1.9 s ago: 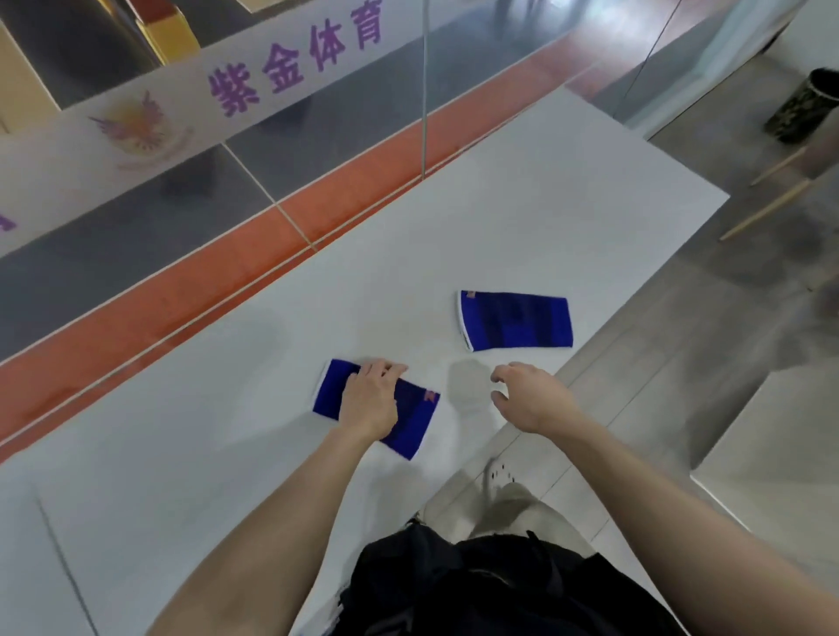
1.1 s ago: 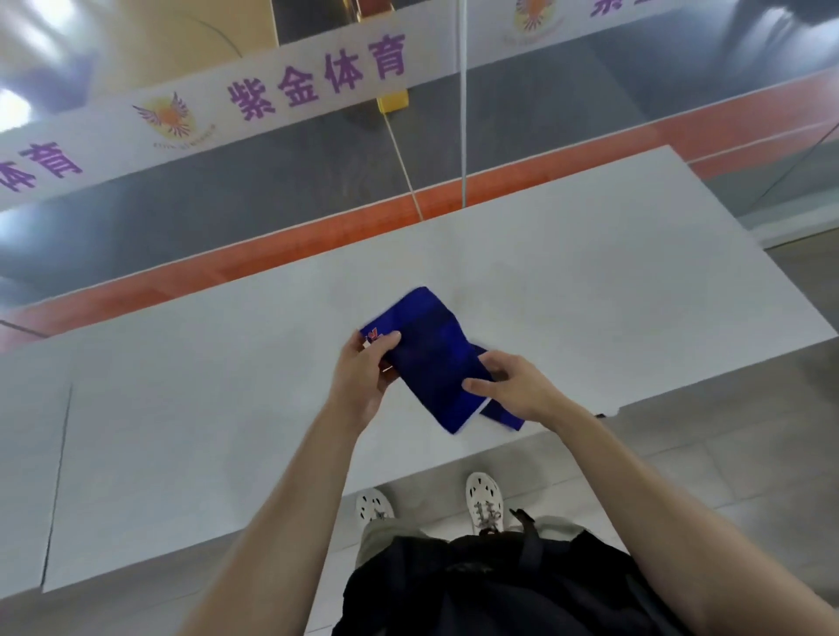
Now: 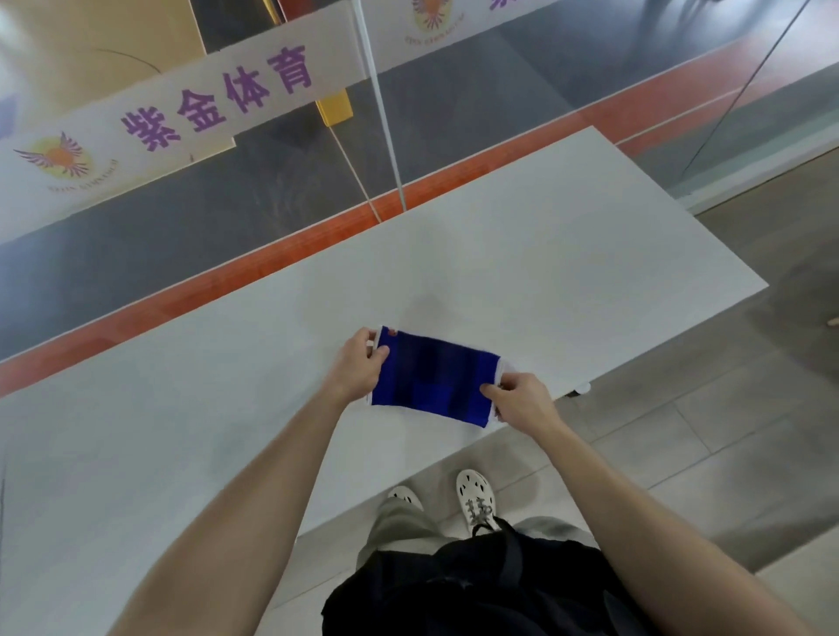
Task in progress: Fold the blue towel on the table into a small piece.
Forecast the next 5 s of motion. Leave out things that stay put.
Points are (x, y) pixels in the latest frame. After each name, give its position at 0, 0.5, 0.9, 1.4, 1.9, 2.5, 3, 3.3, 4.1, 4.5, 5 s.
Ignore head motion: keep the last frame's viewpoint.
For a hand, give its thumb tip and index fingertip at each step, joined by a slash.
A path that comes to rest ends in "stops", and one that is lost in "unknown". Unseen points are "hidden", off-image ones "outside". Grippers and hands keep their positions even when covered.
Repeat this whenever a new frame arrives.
blue towel with white trim: (437, 375) (435, 378) (437, 385) (392, 392) (322, 400) (207, 441) (147, 471) (117, 504) outside outside outside
left hand: (384, 345)/(382, 345) (388, 354)/(380, 357) (397, 371)/(389, 372) (359, 382)/(368, 368) (312, 366)/(321, 356) (184, 421)/(188, 399) (130, 481)/(112, 447) (64, 575)/(69, 553) outside outside outside
right hand: (485, 390)/(489, 403) (496, 391)/(494, 401) (493, 401)/(502, 375) (454, 370)/(436, 376) (356, 400)/(370, 391) (238, 416)/(243, 403) (187, 461)/(192, 444) (149, 486)/(156, 474) outside outside outside

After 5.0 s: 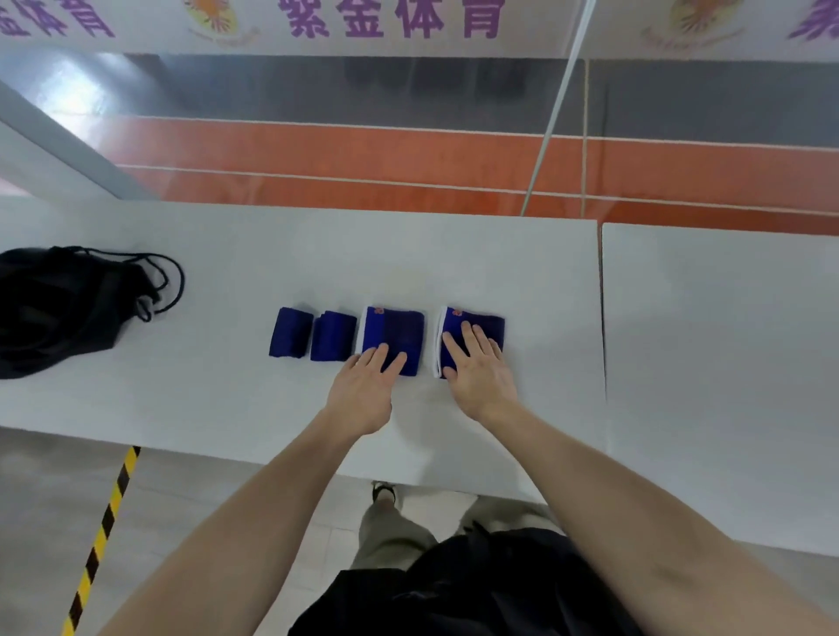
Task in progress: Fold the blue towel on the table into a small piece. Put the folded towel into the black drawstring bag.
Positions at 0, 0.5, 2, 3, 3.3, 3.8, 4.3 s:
blue towel with white trim: (471, 341) (458, 344) hidden (454, 350) stops
black drawstring bag: (63, 308) (63, 308) (27, 312) (143, 328) (139, 334) stops
left hand: (387, 389)/(399, 343) (368, 373)/(386, 355) (89, 376)/(110, 366) (158, 322)/(158, 306) (229, 324)/(207, 308) (201, 305)/(193, 292) (227, 350)/(241, 301)
right hand: (449, 364)/(452, 329) (443, 369)/(452, 352) (54, 310)/(86, 259) (225, 306)/(242, 346) (322, 351)/(336, 339) (349, 358)/(352, 321) (342, 377)/(358, 341)

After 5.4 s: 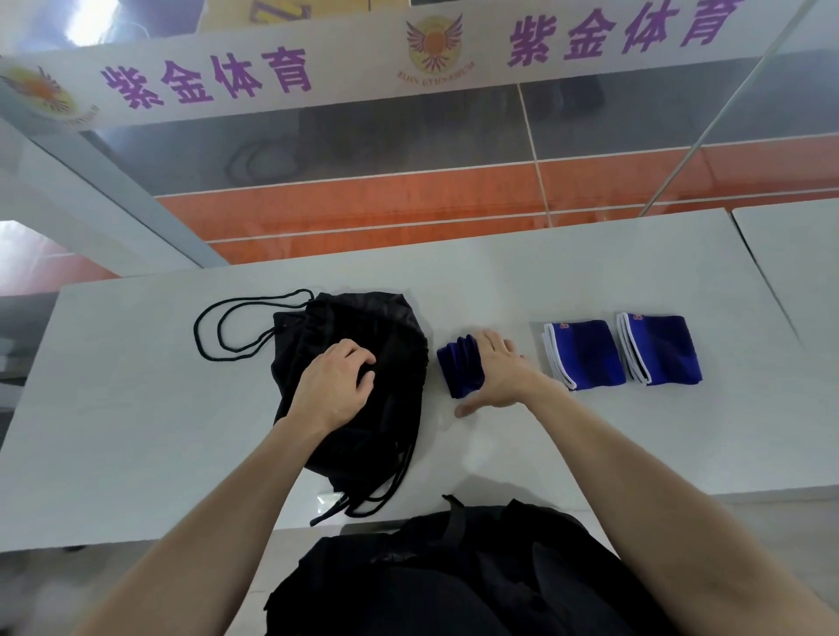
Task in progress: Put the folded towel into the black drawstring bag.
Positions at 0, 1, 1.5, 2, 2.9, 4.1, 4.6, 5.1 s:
small dark blue folded cloth: (471, 363) (466, 364) (439, 352) (351, 365) (368, 347) (364, 334) (343, 323) (337, 333)
small dark blue folded cloth: (454, 370) (452, 369) (422, 355) (355, 374) hidden hidden hidden hidden
black drawstring bag: (351, 391) (351, 391) (351, 391) (351, 391) (353, 379) (359, 372) (344, 350) (342, 354)
left hand: (370, 371)/(371, 359) (411, 378)/(420, 350) (417, 366)/(425, 332) (347, 392)/(343, 350) (354, 369)/(357, 339) (352, 361)/(378, 350) (319, 355)/(344, 332) (311, 360)/(353, 332)
right hand: (456, 412)/(476, 341) (464, 388)/(481, 352) (425, 388)/(438, 328) (364, 388)/(362, 350) (399, 400)/(430, 359) (426, 365)/(431, 316) (395, 406)/(408, 392) (372, 421)/(383, 384)

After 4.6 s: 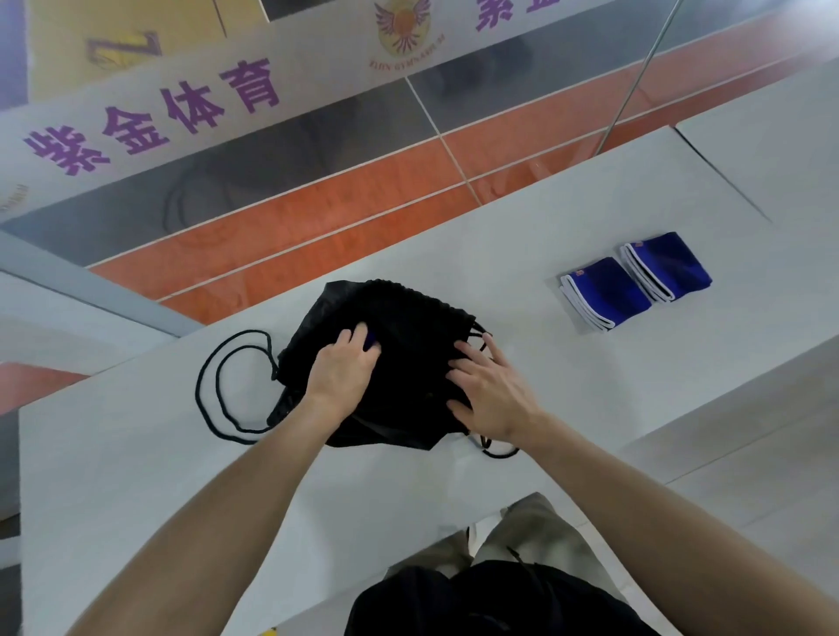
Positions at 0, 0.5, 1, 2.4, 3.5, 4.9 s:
blue towel with white trim: (666, 266) (666, 266) (666, 266) (666, 266) (650, 273) (492, 300)
folded blue towel with white trim: (606, 292) (606, 292) (606, 292) (606, 292) (603, 295) (506, 336)
small dark blue folded cloth: (370, 341) (370, 353) (375, 367) hidden (380, 360) (380, 360)
left hand: (353, 381)/(368, 350) (348, 389)/(380, 346) (352, 393)/(387, 342) (362, 397)/(377, 356) (583, 314)/(571, 290) (473, 307)/(462, 293)
right hand: (453, 403)/(456, 385) (440, 426)/(432, 386) (445, 432)/(441, 392) (477, 398)/(464, 366) (663, 270)/(671, 266) (510, 310)/(506, 284)

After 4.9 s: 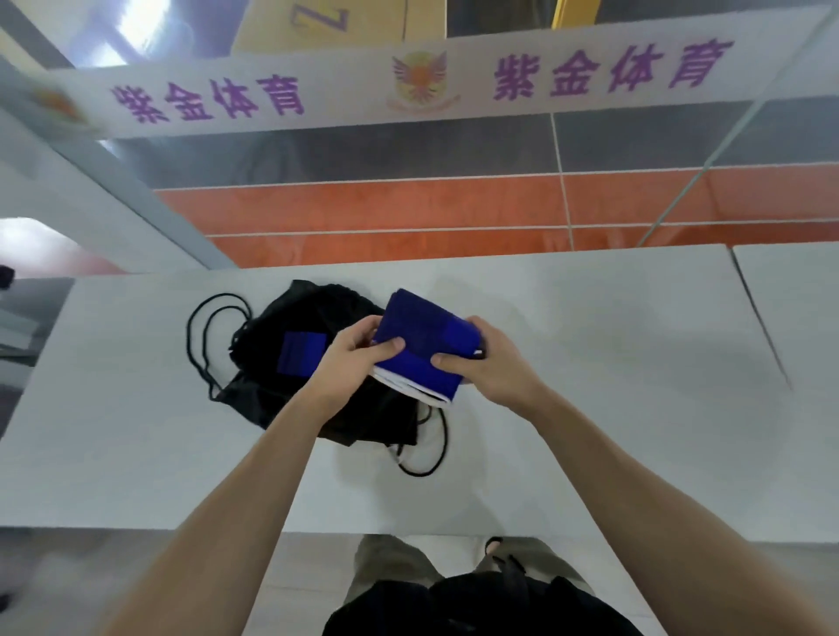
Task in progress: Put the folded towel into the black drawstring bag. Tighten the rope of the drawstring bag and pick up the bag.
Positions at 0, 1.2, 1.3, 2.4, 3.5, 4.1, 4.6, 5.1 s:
blue towel with white trim: (426, 344) (362, 370) (367, 372) (373, 380) (377, 373) hidden hidden hidden
black drawstring bag: (321, 367) (346, 373) (350, 375) (362, 381) (358, 381) (375, 376) (384, 380) (399, 384)
left hand: (403, 343)/(405, 327) (366, 352)/(371, 338) (369, 352)/(371, 331) (358, 390)/(368, 357) (272, 330)/(252, 367) (145, 294)/(174, 331) (310, 344)/(275, 302) (413, 308)/(418, 317)
right hand: (432, 359)/(447, 336) (418, 389)/(442, 339) (423, 391)/(443, 343) (439, 390)/(443, 361) (432, 355)/(440, 364) (575, 324)/(562, 341) (506, 359)/(520, 382) (531, 373)/(542, 380)

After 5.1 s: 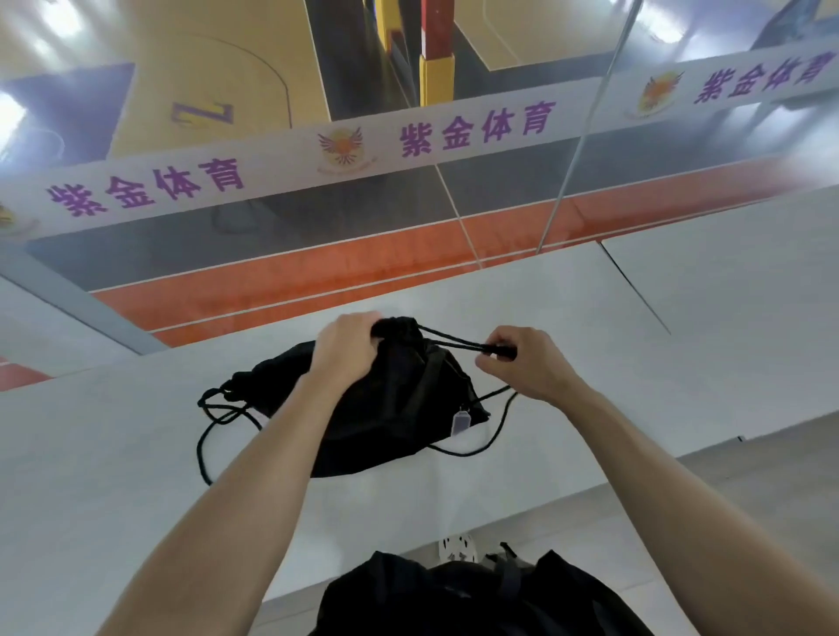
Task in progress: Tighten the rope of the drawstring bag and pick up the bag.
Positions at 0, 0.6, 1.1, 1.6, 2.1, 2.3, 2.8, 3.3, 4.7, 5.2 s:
black drawstring bag: (374, 400) (382, 407) (386, 403) (377, 386) (352, 397) (350, 395) (372, 396) (379, 397) hidden hidden
left hand: (369, 334)/(376, 341) (406, 359)/(401, 340) (282, 406)/(259, 392) (212, 318)/(216, 326) (266, 358)/(272, 379) (277, 332)/(273, 356) (263, 324)/(256, 344) (419, 333)/(403, 314) unknown
right hand: (481, 360)/(490, 363) (428, 379)/(440, 349) (419, 344)/(454, 360) (451, 273)/(482, 304) (431, 347)/(423, 354) (384, 308)/(422, 332) (516, 312)/(534, 322) (518, 360)/(561, 375) unknown

